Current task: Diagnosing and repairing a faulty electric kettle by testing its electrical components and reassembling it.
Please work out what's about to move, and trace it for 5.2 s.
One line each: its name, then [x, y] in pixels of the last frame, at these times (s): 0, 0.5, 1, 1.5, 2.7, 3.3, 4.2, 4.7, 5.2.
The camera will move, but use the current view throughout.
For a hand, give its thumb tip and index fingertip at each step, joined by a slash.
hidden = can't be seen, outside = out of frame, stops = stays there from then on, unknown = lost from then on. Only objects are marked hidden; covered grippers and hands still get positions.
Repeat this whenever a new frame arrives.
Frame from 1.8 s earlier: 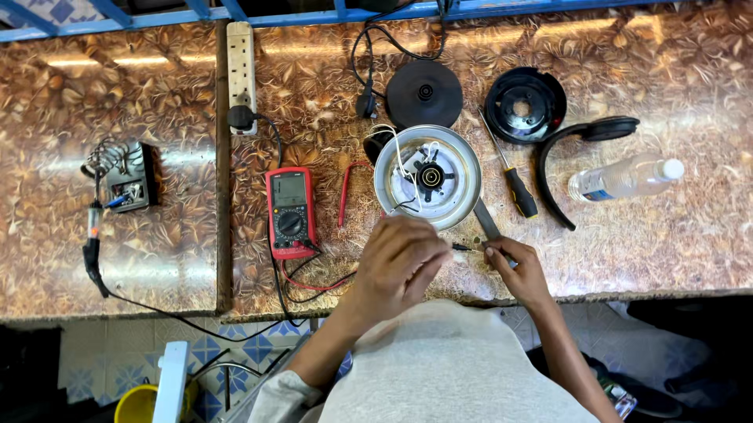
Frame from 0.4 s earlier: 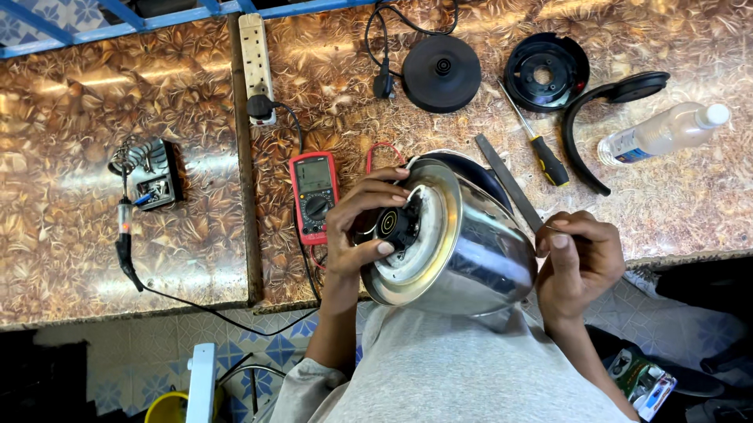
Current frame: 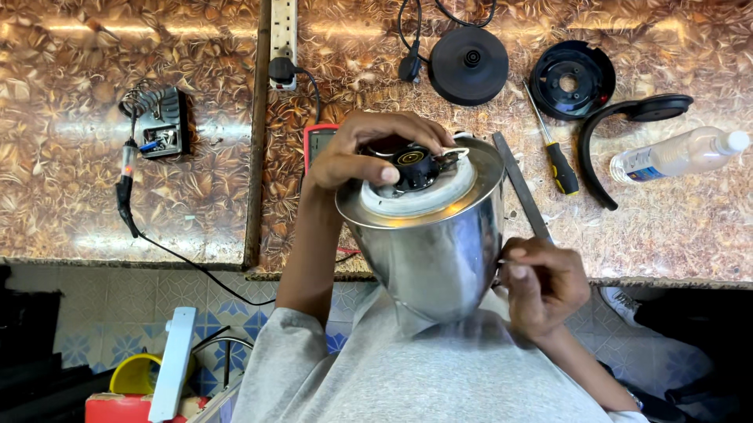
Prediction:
stainless steel kettle body: [426, 235] [454, 281] [482, 271] [486, 265] [475, 276] [489, 275] stops
small thin metal blade: [500, 263] [539, 267] [543, 221] [529, 226] [530, 219] [527, 219] [531, 223] hidden hidden
left hand: [394, 177]/[435, 151] [438, 229]/[487, 208] [480, 207]/[522, 189] [482, 214]/[524, 195] [487, 211]/[521, 192] [501, 208]/[527, 189] [501, 211]/[527, 195] [498, 209]/[528, 189] [504, 210]/[530, 194]
right hand: [520, 262]/[516, 257] [567, 283]/[575, 283] [562, 243]/[555, 229] [563, 229]/[533, 229] [564, 240]/[545, 212] [561, 231]/[562, 228] [552, 234]/[566, 235] [547, 236]/[570, 232] [558, 234]/[556, 228]

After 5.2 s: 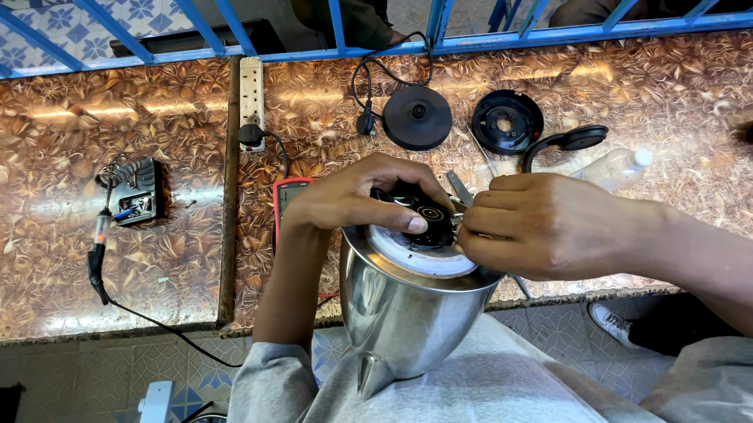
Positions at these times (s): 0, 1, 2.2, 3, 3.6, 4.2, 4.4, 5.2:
small thin metal blade: hidden [459, 238] [458, 239] [457, 215] [457, 219] stops
left hand: [423, 227]/[448, 213] [425, 228]/[447, 213] [426, 230]/[450, 213] [429, 227]/[441, 206] [423, 225]/[435, 205] stops
right hand: [468, 242]/[471, 239] [472, 260]/[488, 250] [480, 251]/[477, 247] [473, 237]/[497, 234] [477, 224]/[455, 217] [467, 248]/[468, 237] [468, 248]/[464, 233] [459, 248]/[463, 238]

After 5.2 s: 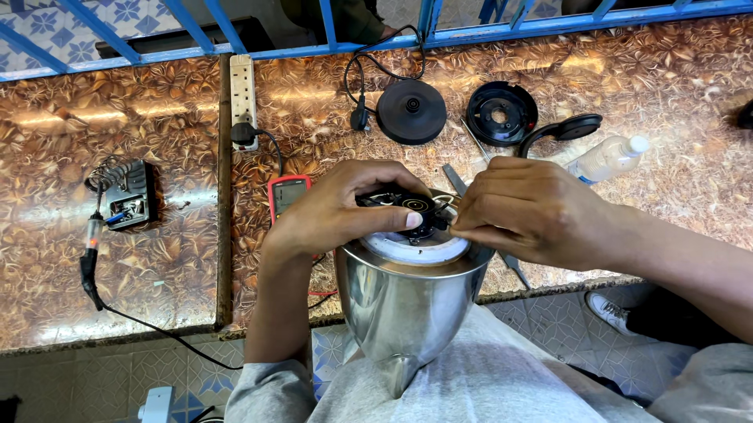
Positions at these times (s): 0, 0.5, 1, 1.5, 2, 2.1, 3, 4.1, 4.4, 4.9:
right hand: [456, 238]/[460, 229] [463, 232]/[446, 220] [471, 229]/[447, 221] [472, 230]/[450, 222] [482, 228]/[452, 222] [483, 229]/[455, 222] [488, 221]/[457, 219] [471, 239]/[460, 221] stops

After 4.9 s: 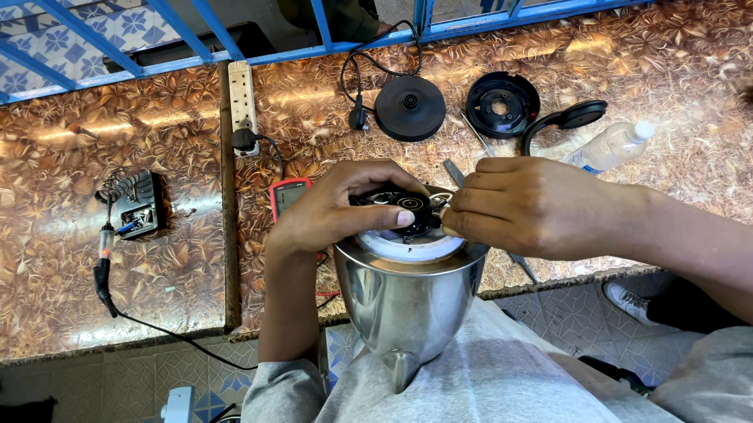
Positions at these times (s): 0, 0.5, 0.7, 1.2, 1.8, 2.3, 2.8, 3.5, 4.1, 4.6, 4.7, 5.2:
right hand: [459, 231]/[447, 220] [457, 237]/[450, 223] [458, 235]/[451, 222] [463, 230]/[450, 217] [455, 228]/[451, 217] [454, 225]/[462, 219] [461, 228]/[465, 220] [456, 230]/[462, 222] [456, 232]/[467, 227] [455, 231]/[470, 226] stops

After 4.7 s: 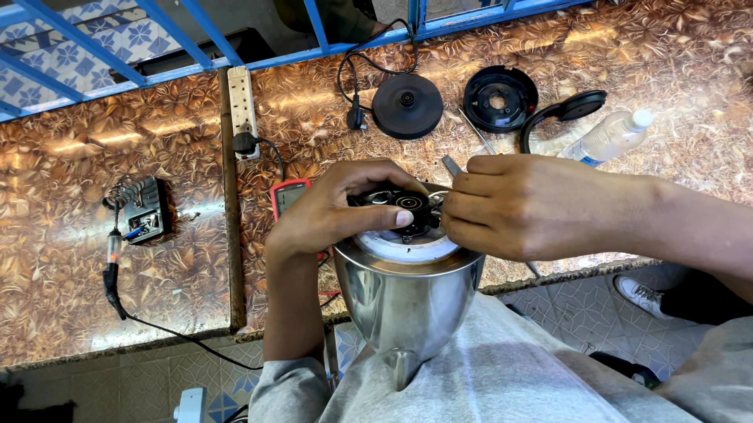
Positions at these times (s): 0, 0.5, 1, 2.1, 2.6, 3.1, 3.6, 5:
right hand: [445, 227]/[457, 221] [448, 227]/[463, 222] [451, 224]/[459, 218] [450, 224]/[461, 219] [455, 223]/[462, 220] [453, 222]/[475, 222] [453, 227]/[465, 221] [446, 224]/[472, 222]

